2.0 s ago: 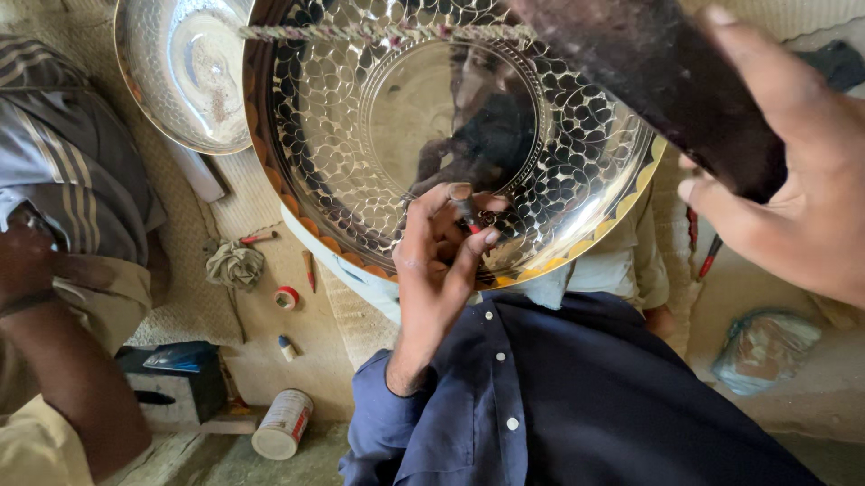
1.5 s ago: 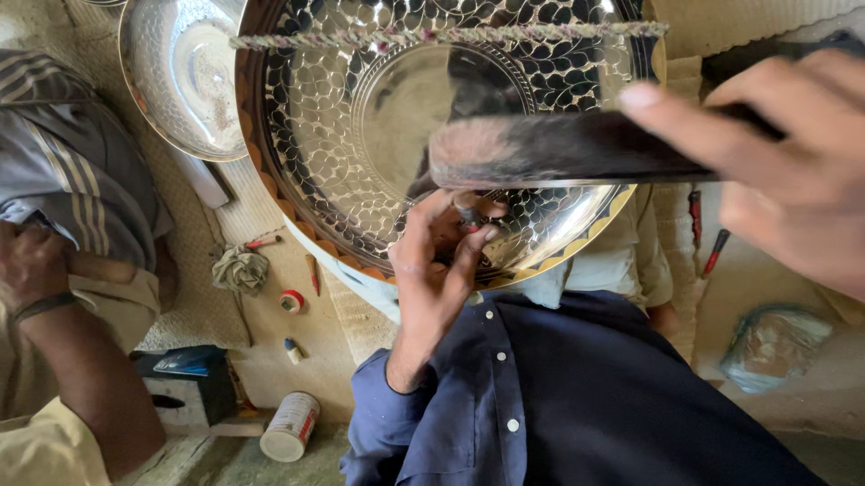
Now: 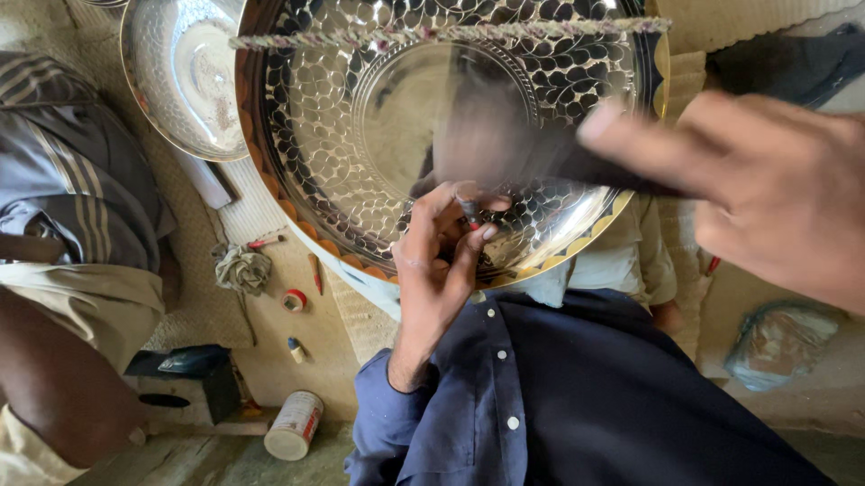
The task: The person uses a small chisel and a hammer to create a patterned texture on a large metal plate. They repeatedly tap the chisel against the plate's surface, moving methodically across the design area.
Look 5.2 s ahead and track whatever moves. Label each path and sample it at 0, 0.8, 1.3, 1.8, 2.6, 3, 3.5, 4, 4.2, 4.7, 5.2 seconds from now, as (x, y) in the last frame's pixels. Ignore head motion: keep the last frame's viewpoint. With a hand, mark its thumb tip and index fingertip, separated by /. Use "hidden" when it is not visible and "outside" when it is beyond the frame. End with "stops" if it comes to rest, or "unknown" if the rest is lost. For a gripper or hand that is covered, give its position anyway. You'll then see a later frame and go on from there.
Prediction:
dark wooden mallet stick: (574, 149) (577, 137) (580, 124) (586, 142) (577, 150) (576, 170) (588, 139) (579, 167) (580, 166) (592, 142) (591, 165)
right hand: (707, 183)/(611, 141) (699, 183)/(627, 117) (692, 171)/(626, 104) (720, 154)/(619, 110) (703, 189)/(616, 138) (713, 181)/(608, 144) (698, 183)/(620, 107) (705, 183)/(609, 143) (704, 187)/(610, 144) (716, 162)/(636, 101) (709, 201)/(629, 132)

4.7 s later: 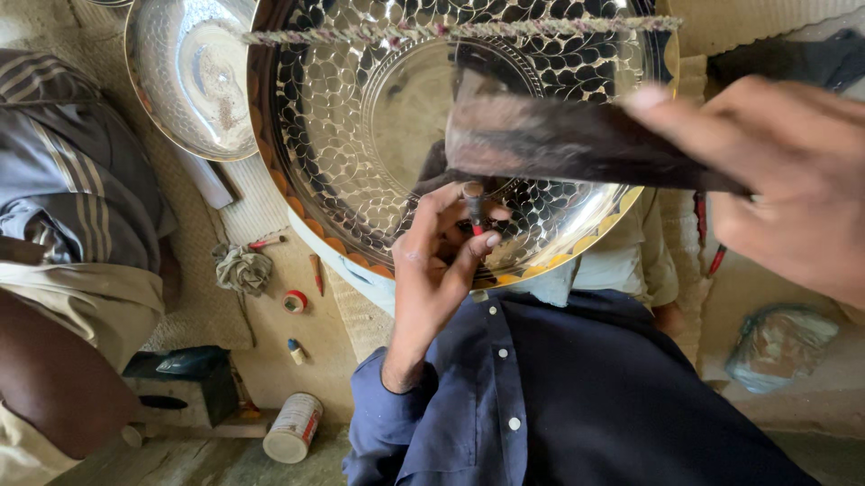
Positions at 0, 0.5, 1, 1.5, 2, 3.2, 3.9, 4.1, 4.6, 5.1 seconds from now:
dark wooden mallet stick: (592, 144) (591, 167) (605, 135) (589, 174) (603, 141) (755, 225) (671, 110) (629, 114) (555, 130) (557, 141)
small chisel with red band: (476, 215) (480, 218) (481, 215) (482, 221) (476, 214) (457, 475) (467, 204) (475, 201) (480, 210) (476, 209)
left hand: (491, 233)/(472, 187) (494, 233)/(477, 182) (491, 236)/(480, 187) (494, 236)/(485, 188) (488, 230)/(477, 184) (374, 347)/(329, 342) (490, 214)/(455, 180) (496, 214)/(464, 177) (494, 220)/(464, 196) (493, 219)/(466, 186)
right hand: (715, 164)/(636, 103) (709, 202)/(630, 134) (713, 202)/(646, 124) (720, 200)/(622, 154) (695, 194)/(655, 108) (623, 217)/(735, 172) (668, 202)/(715, 123) (665, 192)/(729, 89) (688, 154)/(659, 86) (698, 141)/(592, 104)

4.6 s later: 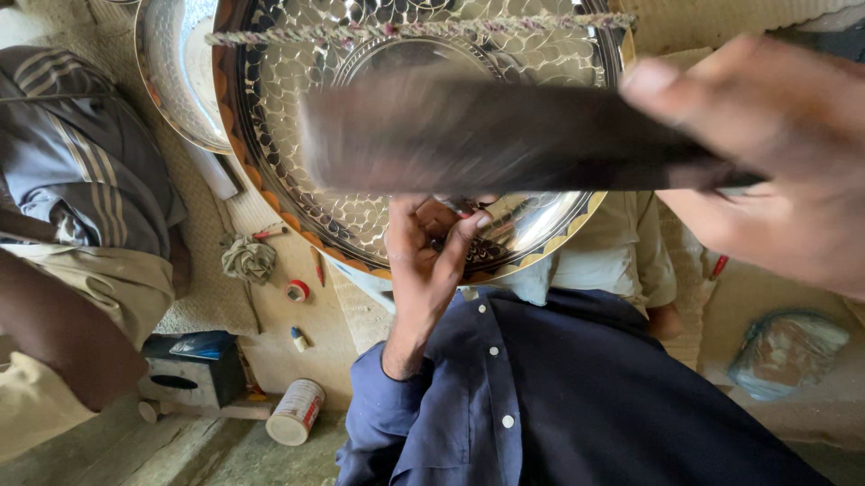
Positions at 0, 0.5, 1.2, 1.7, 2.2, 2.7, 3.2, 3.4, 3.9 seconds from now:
dark wooden mallet stick: (520, 138) (526, 147) (540, 116) (538, 155) (547, 95) (544, 142) (533, 144) (659, 66) (504, 144)
left hand: (476, 221)/(446, 197) (475, 220)/(447, 188) (480, 220)/(457, 191) (481, 219)/(460, 184) (473, 223)/(447, 191) (476, 212)/(454, 190) (475, 211)/(450, 183) (473, 213)/(444, 180) (470, 209)/(445, 188)
right hand: (653, 161)/(608, 99) (667, 148)/(553, 113) (664, 164)/(579, 83) (683, 160)/(568, 111) (653, 145)/(593, 94) (701, 110)/(599, 94) (672, 145)/(588, 101) (666, 151)/(571, 97) (674, 132)/(546, 100)

